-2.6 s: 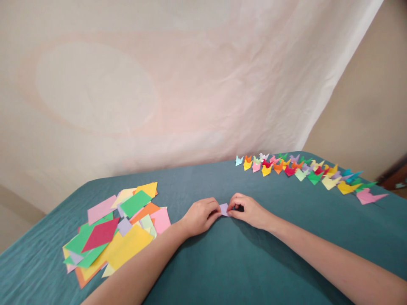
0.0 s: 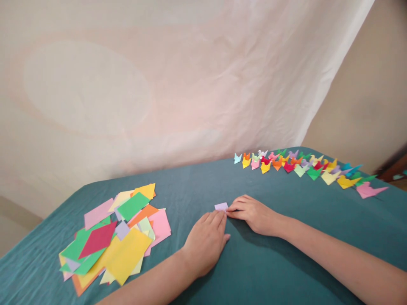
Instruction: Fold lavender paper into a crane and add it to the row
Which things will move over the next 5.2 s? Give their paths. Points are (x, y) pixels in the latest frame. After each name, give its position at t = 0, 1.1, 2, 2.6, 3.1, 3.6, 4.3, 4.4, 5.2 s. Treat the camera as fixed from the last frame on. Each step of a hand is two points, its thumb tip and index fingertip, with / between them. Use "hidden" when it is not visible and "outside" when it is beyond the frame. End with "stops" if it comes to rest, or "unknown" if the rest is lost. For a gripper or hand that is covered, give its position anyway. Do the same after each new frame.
left hand: (230, 235)/(230, 218) (233, 243)/(227, 216) (233, 238)/(226, 217) (231, 237)/(227, 217) (230, 236)/(226, 217) (230, 235)/(226, 218) (229, 236)/(228, 216) (229, 234)/(227, 216) (220, 227)/(219, 216)
right hand: (238, 218)/(223, 218) (238, 217)/(226, 218) (237, 218)/(225, 218) (236, 219)/(225, 218) (237, 219)/(227, 218) (241, 209)/(228, 214) (235, 218)/(225, 217) stops

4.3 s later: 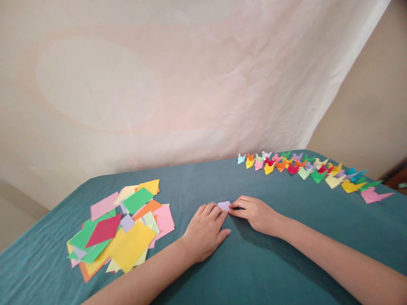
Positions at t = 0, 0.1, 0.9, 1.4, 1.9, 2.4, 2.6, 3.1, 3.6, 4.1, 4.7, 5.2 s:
left hand: (232, 232)/(231, 213) (231, 230)/(230, 213) (223, 223)/(222, 213) (228, 224)/(223, 212) (227, 224)/(225, 211) (225, 222)/(227, 211) (223, 220)/(228, 211) (221, 218)/(223, 220) (219, 219)/(222, 215) (218, 220)/(222, 216) (220, 213)/(220, 216) (222, 221)/(223, 212)
right hand: (238, 215)/(228, 214) (238, 215)/(228, 214) (238, 215)/(229, 216) (242, 206)/(229, 204) (228, 204)/(225, 203) (234, 218)/(230, 218) (237, 218)/(228, 215) (232, 218)/(226, 219) (229, 211)/(230, 217) stops

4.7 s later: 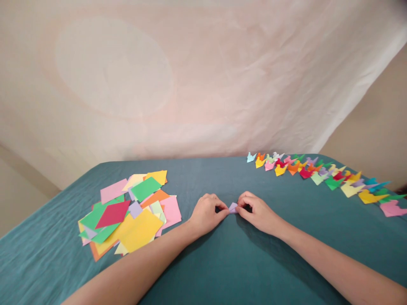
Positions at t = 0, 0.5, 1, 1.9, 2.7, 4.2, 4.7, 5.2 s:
left hand: (228, 209)/(228, 212) (230, 217)/(232, 209) (241, 233)/(238, 211) stops
right hand: (238, 208)/(240, 212) (238, 208)/(240, 212) (239, 208)/(240, 211) (247, 215)/(234, 212) stops

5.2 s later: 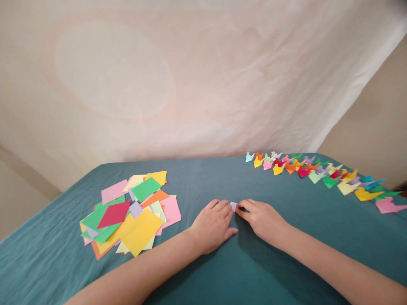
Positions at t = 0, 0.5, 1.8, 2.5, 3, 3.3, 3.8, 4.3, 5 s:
left hand: (240, 233)/(236, 211) (238, 229)/(236, 211) (234, 227)/(236, 213) (228, 227)/(228, 217) (213, 221)/(221, 225) (216, 221)/(217, 227) (219, 222)/(219, 225) (217, 220)/(221, 224) (219, 220)/(232, 220)
right hand: (244, 215)/(236, 212) (246, 210)/(236, 209) (243, 214)/(236, 212) (244, 214)/(237, 212) (244, 215)/(236, 212) (244, 214)/(235, 212) (243, 214)/(235, 212) (241, 214)/(231, 208) (237, 209)/(232, 209)

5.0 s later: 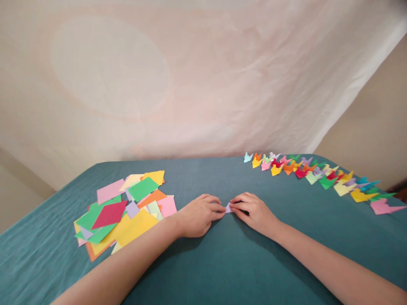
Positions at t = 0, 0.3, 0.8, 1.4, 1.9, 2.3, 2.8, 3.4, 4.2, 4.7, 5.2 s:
folded lavender paper: (228, 209) (228, 209) (227, 209) (227, 209) (228, 209) (228, 210) (230, 207) (230, 207) (229, 208) (230, 201) (233, 202)
left hand: (217, 221)/(230, 220) (215, 220)/(226, 221) (213, 220)/(225, 221) (212, 221)/(228, 220) (217, 222)/(229, 219) (217, 221)/(230, 219) (215, 225)/(230, 222) (214, 226)/(234, 218) (231, 210)/(225, 208) (233, 205)/(229, 208) (236, 210)/(230, 218)
right hand: (235, 210)/(229, 209) (233, 211)/(229, 209) (230, 207)/(233, 211) (231, 207)/(233, 210) (231, 207)/(233, 210) (231, 206)/(231, 205) (232, 206)/(232, 197) (232, 205)/(232, 198) (235, 205)/(232, 203) (238, 201)/(235, 199) (237, 203)/(238, 210)

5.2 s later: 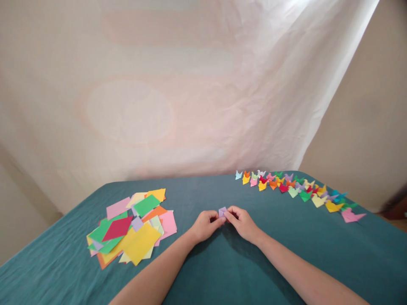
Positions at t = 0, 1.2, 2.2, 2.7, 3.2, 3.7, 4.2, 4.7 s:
left hand: (225, 219)/(221, 227) (225, 220)/(222, 226) (222, 214)/(220, 218) (222, 215)/(222, 220) (223, 216)/(223, 220) (221, 212)/(220, 216) (219, 209)/(222, 212) (222, 213)/(223, 215)
right hand: (225, 214)/(227, 220) (228, 210)/(227, 214) (225, 214)/(225, 220) (227, 211)/(225, 212) (225, 217)/(224, 216) (227, 215)/(224, 215) (224, 217)/(226, 221) (225, 214)/(226, 220)

